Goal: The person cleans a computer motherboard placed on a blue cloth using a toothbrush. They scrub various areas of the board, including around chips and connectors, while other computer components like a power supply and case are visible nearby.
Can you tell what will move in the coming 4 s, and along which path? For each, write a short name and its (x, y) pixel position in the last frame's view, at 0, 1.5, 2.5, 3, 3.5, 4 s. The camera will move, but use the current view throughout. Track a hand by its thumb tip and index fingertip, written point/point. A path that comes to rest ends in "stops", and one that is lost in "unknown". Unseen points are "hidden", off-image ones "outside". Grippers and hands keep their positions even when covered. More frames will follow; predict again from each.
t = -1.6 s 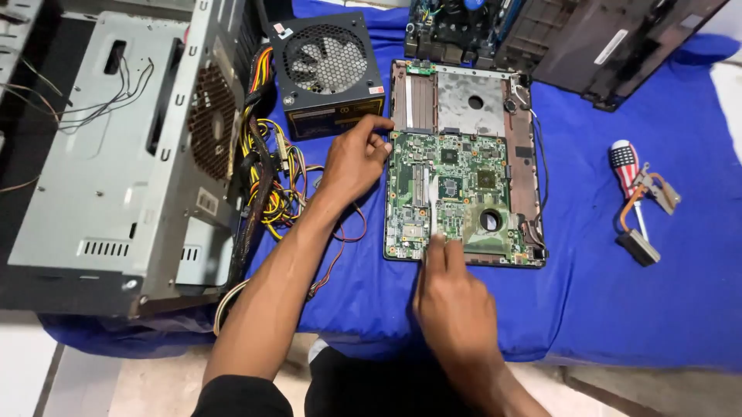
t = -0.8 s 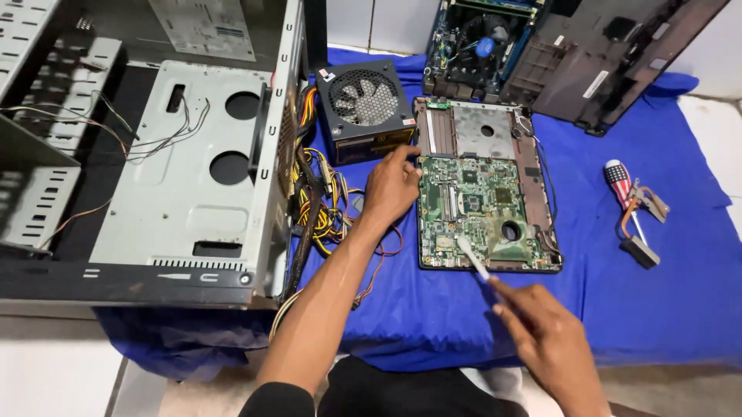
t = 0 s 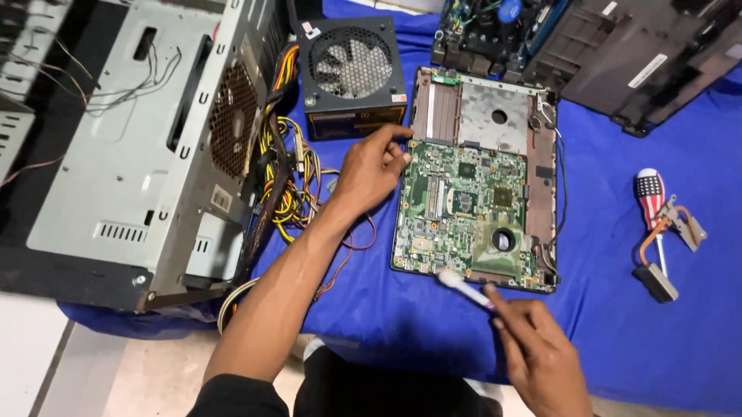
white and purple toothbrush: (480, 299) (471, 279) (468, 236) (460, 244) (461, 238) (434, 241)
right hand: (499, 325)/(491, 288) (490, 301)/(486, 277) (487, 248)/(483, 235) (492, 262)/(474, 243) (491, 258)/(474, 238) (457, 253)/(441, 239)

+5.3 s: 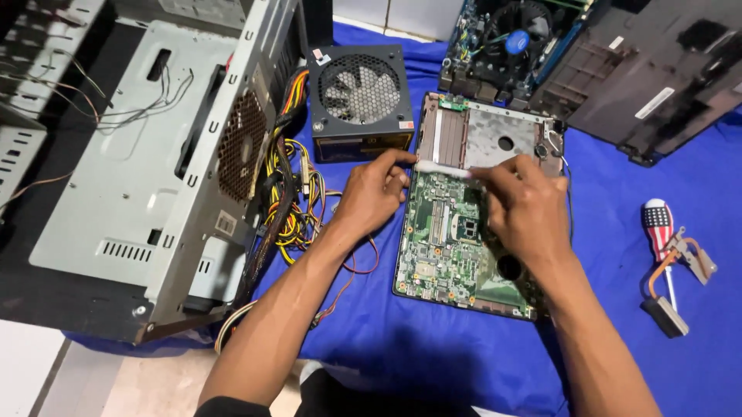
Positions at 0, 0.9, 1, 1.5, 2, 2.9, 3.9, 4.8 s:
white and purple toothbrush: (460, 173) (515, 182) (519, 183) (529, 187) (531, 197) (492, 197) (494, 198) (477, 186)
right hand: (493, 192)/(474, 180) (538, 198)/(528, 179) (540, 198)/(533, 183) (546, 198)/(542, 186) (549, 203)/(544, 196) (507, 202)/(513, 200) (514, 202)/(515, 196) (503, 201)/(488, 195)

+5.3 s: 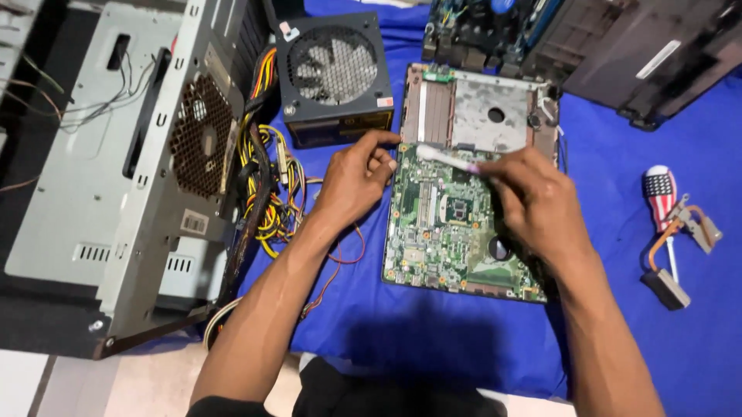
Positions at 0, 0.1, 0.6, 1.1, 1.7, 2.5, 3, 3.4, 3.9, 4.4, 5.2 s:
white and purple toothbrush: (463, 164) (471, 172) (482, 169) (499, 188) (492, 210) (462, 217) (487, 244) (454, 290) (426, 310) (422, 302) (472, 270)
right hand: (490, 179)/(476, 172) (500, 181)/(489, 176) (517, 179)/(498, 168) (540, 192)/(517, 184) (532, 207)/(510, 203) (500, 212)/(477, 211) (522, 265)/(508, 250) (468, 337)/(464, 307) (421, 357)/(431, 328) (413, 352)/(428, 319) (518, 304)/(495, 273)

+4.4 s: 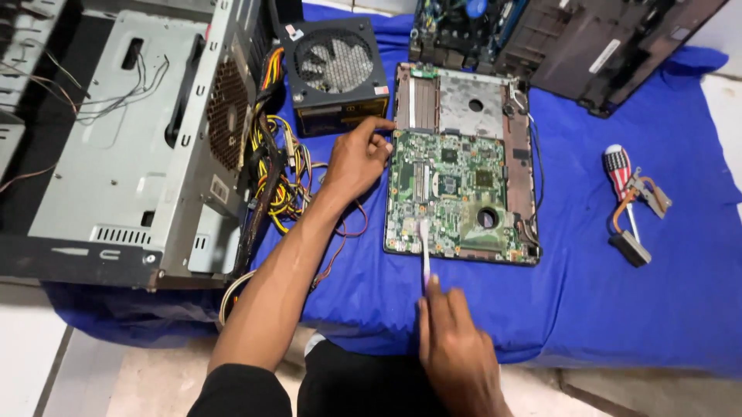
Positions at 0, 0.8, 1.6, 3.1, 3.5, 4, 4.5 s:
white and purple toothbrush: (427, 262) (468, 232) (471, 267) (518, 259) (514, 255) (557, 204) (550, 164)
left hand: (383, 151)/(395, 128) (384, 150)/(393, 128) (382, 150)/(394, 127) (427, 163)/(431, 133) stops
right hand: (420, 308)/(433, 276) (510, 259)/(488, 232) (503, 289)/(488, 268) (519, 298)/(524, 272) (521, 291)/(524, 264) (588, 233)/(576, 207) (578, 171)/(566, 160)

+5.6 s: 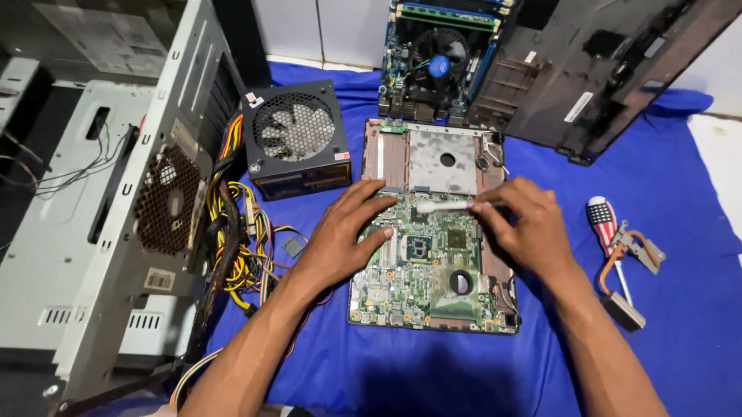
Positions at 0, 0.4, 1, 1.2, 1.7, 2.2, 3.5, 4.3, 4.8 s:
white and purple toothbrush: (457, 205) (464, 197) (432, 195) (410, 198) (429, 203) (420, 216) (425, 213) (424, 198) (448, 203)
left hand: (392, 231)/(397, 199) (390, 230)/(397, 200) (366, 214)/(366, 186) stops
right hand: (472, 206)/(477, 204) (480, 201)/(480, 192) (470, 210)/(452, 200) (453, 219)/(428, 203) (468, 215)/(445, 206) (460, 224)/(437, 219) (461, 224)/(441, 218) (468, 216)/(437, 201) (489, 219)/(463, 209)

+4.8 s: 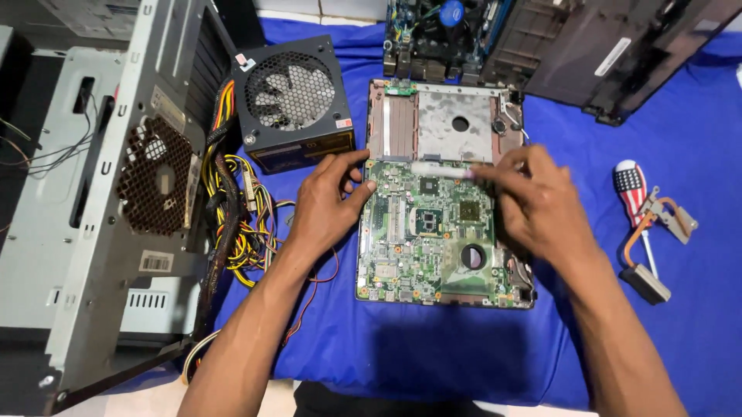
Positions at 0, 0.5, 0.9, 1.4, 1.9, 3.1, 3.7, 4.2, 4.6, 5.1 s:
white and purple toothbrush: (459, 173) (459, 192) (468, 200) (457, 211) (465, 227) (514, 184) (531, 183) (532, 183) (530, 177) (512, 173)
right hand: (504, 189)/(476, 179) (491, 196)/(475, 189) (491, 200)/(480, 193) (477, 211)/(471, 202) (483, 224)/(480, 221) (542, 187)/(542, 184) (557, 184)/(559, 182) (558, 186)/(556, 184) (554, 180)/(556, 178) (534, 176)/(539, 175)

